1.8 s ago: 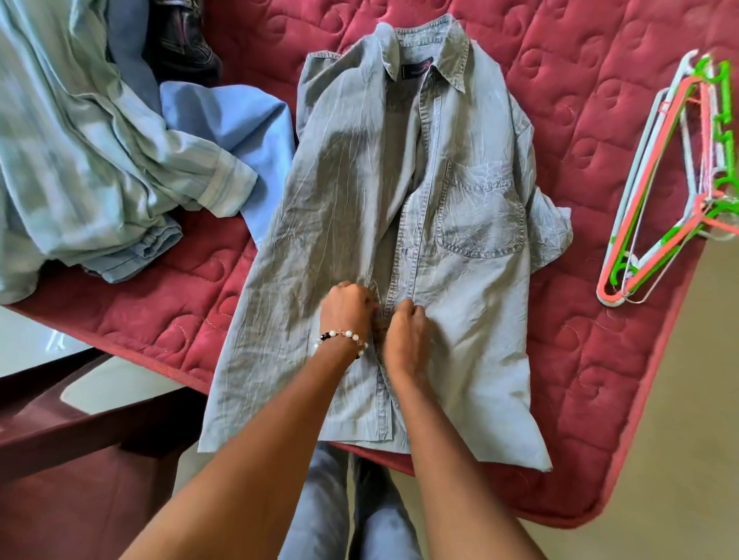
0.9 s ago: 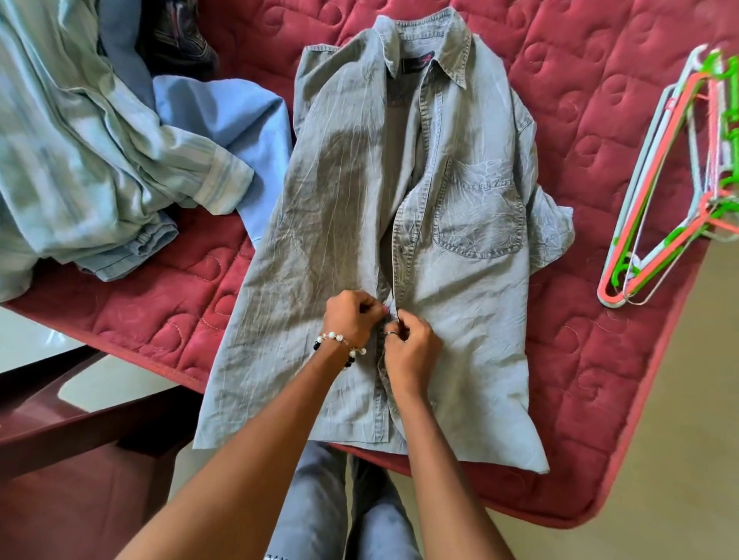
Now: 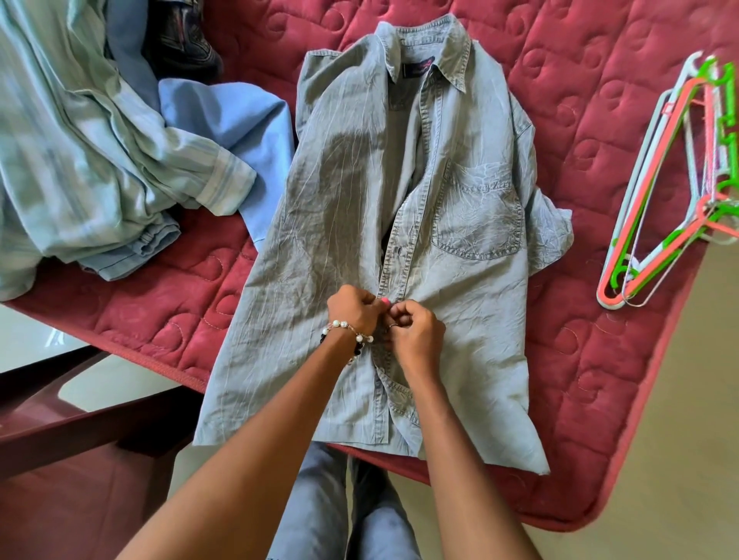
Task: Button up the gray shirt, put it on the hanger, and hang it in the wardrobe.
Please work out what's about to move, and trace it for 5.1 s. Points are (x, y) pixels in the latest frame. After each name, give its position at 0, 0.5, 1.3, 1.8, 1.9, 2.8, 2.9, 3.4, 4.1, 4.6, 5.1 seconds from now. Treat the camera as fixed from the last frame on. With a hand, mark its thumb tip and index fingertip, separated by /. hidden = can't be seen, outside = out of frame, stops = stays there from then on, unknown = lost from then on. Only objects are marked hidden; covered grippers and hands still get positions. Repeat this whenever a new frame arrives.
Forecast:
gray short-sleeved shirt: (396, 251) (396, 251) (402, 248) (399, 245) (401, 245) (395, 243) (395, 240) (396, 238) (400, 251) (399, 256) (417, 208)
left hand: (385, 297)/(376, 314) (386, 301)/(376, 295) (390, 246)/(377, 248) (387, 250)/(382, 243) (387, 249)/(384, 244) (387, 245)/(382, 248) (386, 243)/(381, 248) (394, 236)/(386, 244) (370, 213)/(375, 217) (327, 139)/(311, 150) (363, 171)/(348, 155)
right hand: (385, 317)/(388, 320) (397, 332)/(394, 325) (407, 273)/(403, 256) (398, 262)/(397, 251) (398, 263)/(399, 249) (400, 249)/(391, 251) (394, 250)/(390, 254) (386, 254)/(393, 259) (430, 250)/(423, 241) (491, 205)/(503, 209) (499, 198)/(509, 186)

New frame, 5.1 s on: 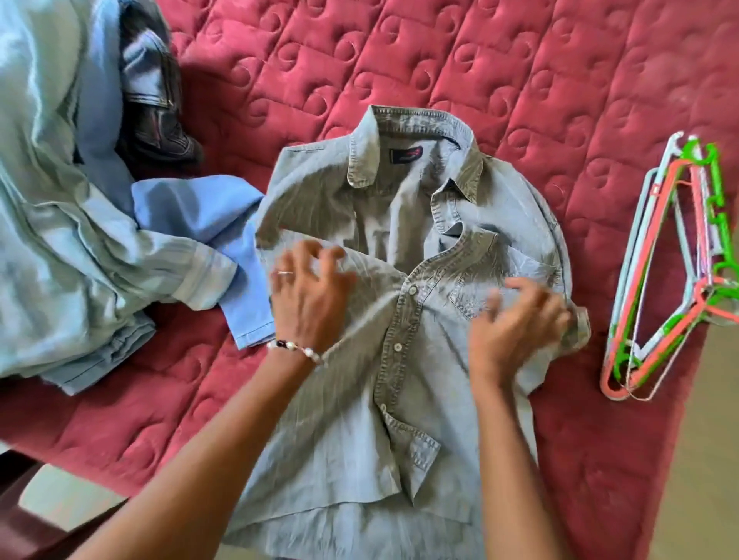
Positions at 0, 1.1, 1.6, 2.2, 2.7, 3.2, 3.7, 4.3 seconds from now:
gray short-sleeved shirt: (406, 312) (374, 383) (373, 383) (387, 377) stops
left hand: (347, 273)/(332, 256) (317, 457)/(295, 439) (342, 324)/(358, 307) (368, 305)/(364, 305) (368, 304)/(364, 305) (383, 304)/(382, 307) (379, 299)/(378, 306) (379, 297)/(374, 295)
right hand: (492, 300)/(502, 289) (370, 538)/(389, 551) (397, 330)/(404, 321) (414, 332)/(410, 334) (412, 321)/(414, 309) (394, 315)/(399, 304) (385, 311)/(389, 307) (384, 317)/(388, 310)

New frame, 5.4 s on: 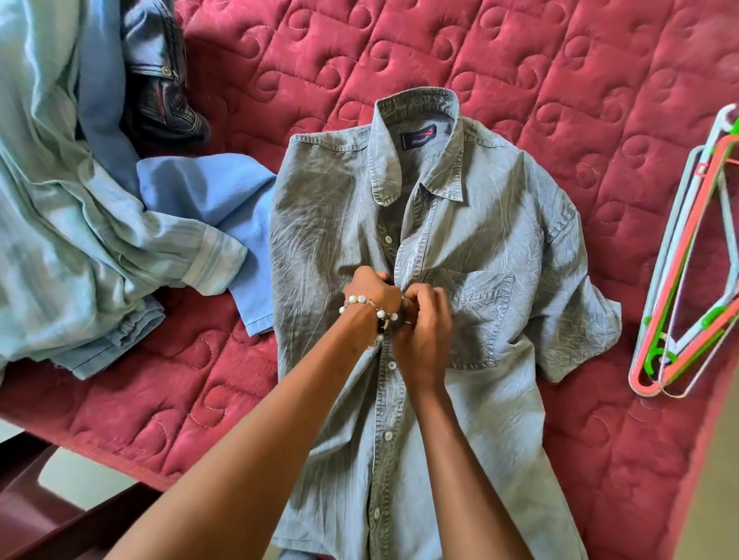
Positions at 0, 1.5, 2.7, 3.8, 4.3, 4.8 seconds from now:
gray short-sleeved shirt: (393, 365) (397, 366) (401, 356) (414, 333) (406, 330) (400, 328)
left hand: (387, 290)/(386, 284) (381, 240)/(373, 240) (379, 140)/(356, 135) (307, 187)/(305, 178) (248, 111)/(234, 125) (293, 329)/(249, 339)
right hand: (406, 305)/(403, 305) (417, 258)/(428, 243) (457, 160)/(471, 158) (551, 232)/(574, 222) (652, 238)/(685, 201) (514, 356)/(551, 364)

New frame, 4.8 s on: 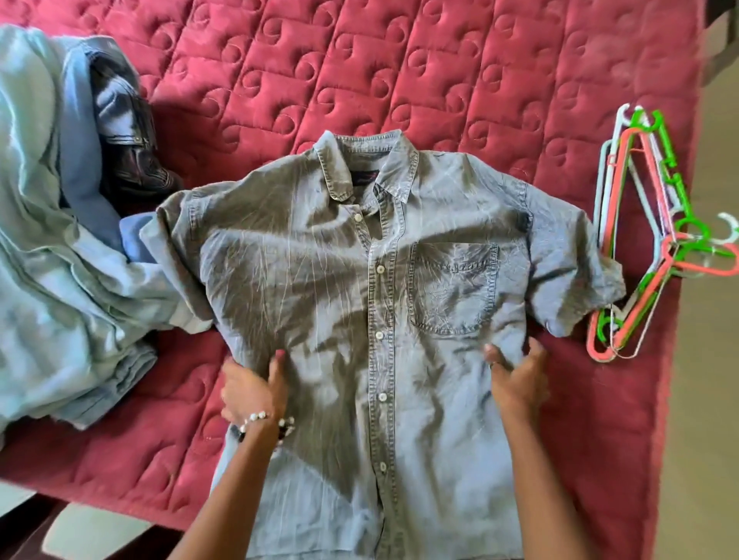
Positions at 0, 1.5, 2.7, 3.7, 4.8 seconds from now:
gray short-sleeved shirt: (381, 337) (361, 408) (361, 408) (397, 382) (391, 383)
thin metal wire hanger: (642, 242) (642, 242) (596, 168) (407, 137) (386, 225)
left hand: (279, 351)/(239, 367) (620, 276)/(612, 283) (560, 257)/(545, 269) (345, 202)/(310, 202) (286, 199)/(282, 194)
right hand: (483, 345)/(518, 347) (689, 296)/(686, 303) (592, 179)/(601, 174) (423, 141)/(425, 121) (392, 189)/(387, 194)

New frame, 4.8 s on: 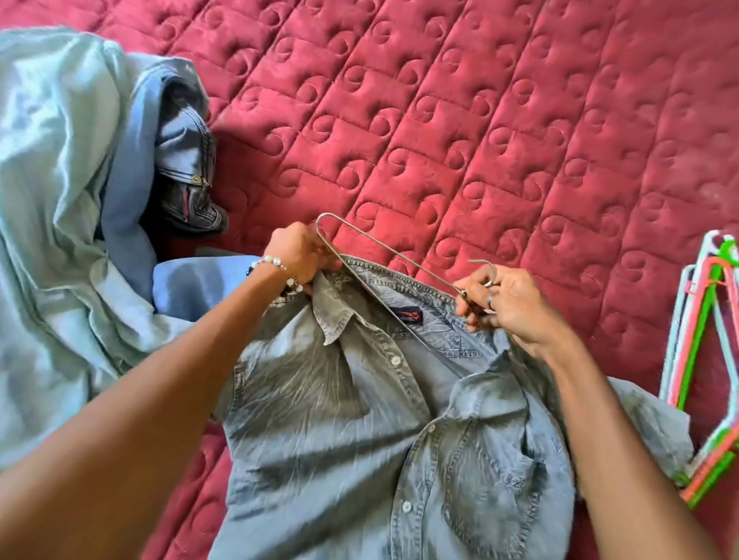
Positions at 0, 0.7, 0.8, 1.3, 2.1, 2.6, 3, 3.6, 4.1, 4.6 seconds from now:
gray short-sleeved shirt: (404, 473) (409, 469) (408, 472) (404, 479) (404, 456) (402, 451) (397, 469) stops
thin metal wire hanger: (445, 318) (440, 345) (435, 342) (425, 293) (460, 268) (443, 258) stops
left hand: (340, 267)/(336, 259) (357, 232)/(362, 223) (375, 222)/(375, 217) (427, 434)/(406, 405) (419, 242)/(396, 226) (404, 238)/(382, 216) (397, 334)/(414, 327) (431, 336)/(429, 336) (429, 333)/(424, 334) (427, 323)/(423, 345)
right hand: (463, 286)/(458, 291) (455, 327)/(451, 331) (443, 326)/(441, 329) (448, 273)/(444, 279) (490, 289)/(507, 275) (464, 285)/(484, 261) (423, 359)/(440, 346) (438, 369)/(439, 340) (444, 351)/(444, 337) (430, 352)/(432, 348)

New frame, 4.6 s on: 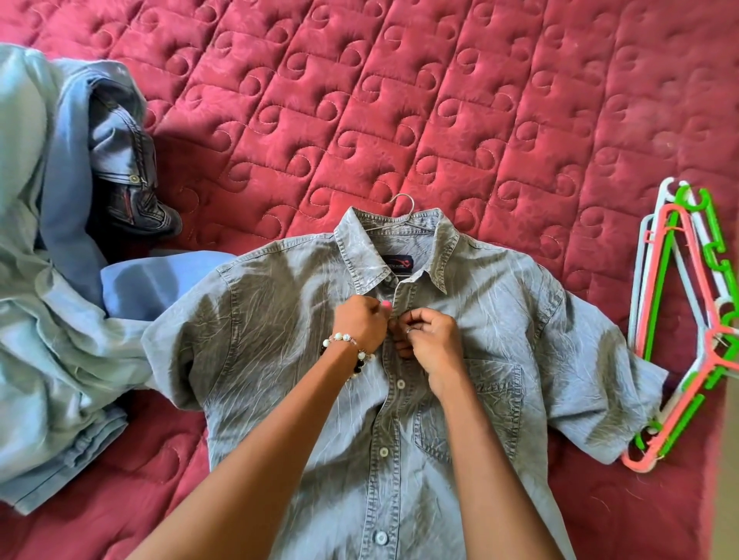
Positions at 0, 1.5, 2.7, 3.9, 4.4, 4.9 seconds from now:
left hand: (387, 300)/(386, 323) (391, 263)/(389, 263) (405, 248)/(400, 250) (404, 270)/(398, 263) (404, 268)/(403, 270) (400, 261)/(386, 283)
right hand: (395, 329)/(395, 324) (437, 280)/(419, 270) (432, 280)/(418, 264) (421, 268)/(409, 262) (431, 280)/(416, 263) (422, 279)/(426, 257)

